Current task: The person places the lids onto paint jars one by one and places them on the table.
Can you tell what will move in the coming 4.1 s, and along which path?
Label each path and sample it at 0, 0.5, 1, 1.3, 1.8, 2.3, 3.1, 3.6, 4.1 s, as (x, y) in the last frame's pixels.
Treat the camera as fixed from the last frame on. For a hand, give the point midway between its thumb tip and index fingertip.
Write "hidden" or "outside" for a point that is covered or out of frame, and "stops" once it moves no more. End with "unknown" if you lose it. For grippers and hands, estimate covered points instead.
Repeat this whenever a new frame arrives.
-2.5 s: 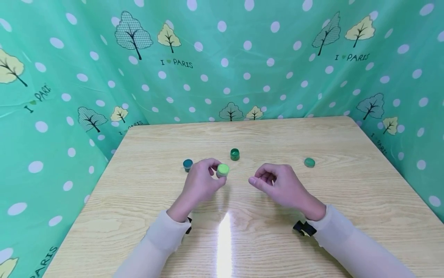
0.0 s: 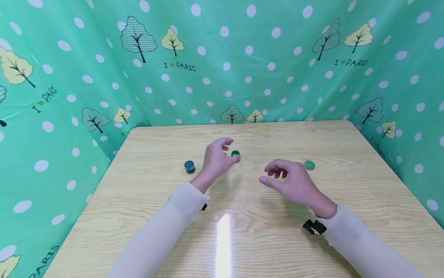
left hand: (234, 149) (236, 150) (234, 153) (234, 155) (233, 157) (239, 158) (239, 157) (238, 161) (237, 167)
right hand: (261, 177) (264, 177) (265, 177) (266, 177) (266, 177) (267, 176) (277, 164) (288, 158) (301, 154)

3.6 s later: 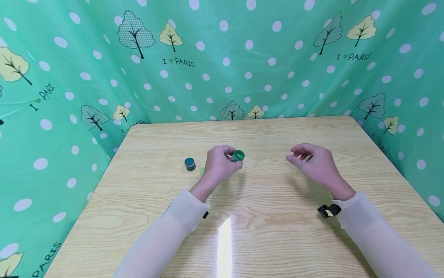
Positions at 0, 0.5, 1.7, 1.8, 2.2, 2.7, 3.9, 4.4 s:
dark green paint jar: (238, 156) (237, 162) (235, 166) (235, 166) (236, 168) (235, 170) (236, 172) (238, 173)
dark green jar lid: (311, 162) (311, 162) (310, 161) (310, 161) (309, 161) (304, 158) (283, 160) (276, 164)
left hand: (238, 159) (237, 164) (235, 169) (235, 169) (235, 170) (236, 173) stops
right hand: (288, 155) (301, 151) (308, 161) (309, 162) (307, 162) (300, 160) (280, 163) (273, 166)

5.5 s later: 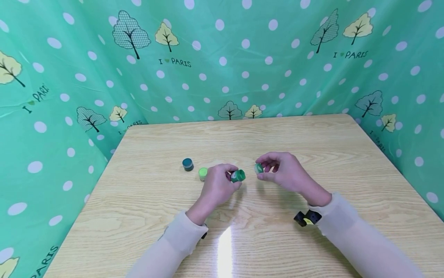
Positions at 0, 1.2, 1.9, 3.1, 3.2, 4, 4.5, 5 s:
dark green jar lid: (259, 168) (249, 172) (247, 175) stops
right hand: (256, 171) (246, 175) (244, 178) (243, 180) (243, 180) (243, 183) (244, 184) (245, 178)

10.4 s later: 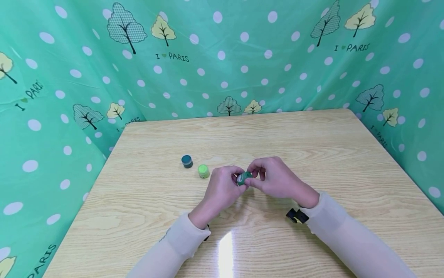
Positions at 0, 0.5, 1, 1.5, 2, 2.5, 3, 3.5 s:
dark green paint jar: (241, 179) (241, 180) (242, 179) (241, 179) (241, 180) (240, 179) (239, 175) (233, 173)
dark green jar lid: (247, 176) (247, 176) (247, 176) (247, 176) (247, 176) (246, 174) (243, 173) (235, 171)
left hand: (245, 182) (245, 182) (246, 181) (245, 182) (245, 182) (244, 180) (241, 178) (233, 176)
right hand: (245, 181) (246, 182) (244, 182) (246, 182) (247, 182) (245, 181) (246, 175) (246, 172)

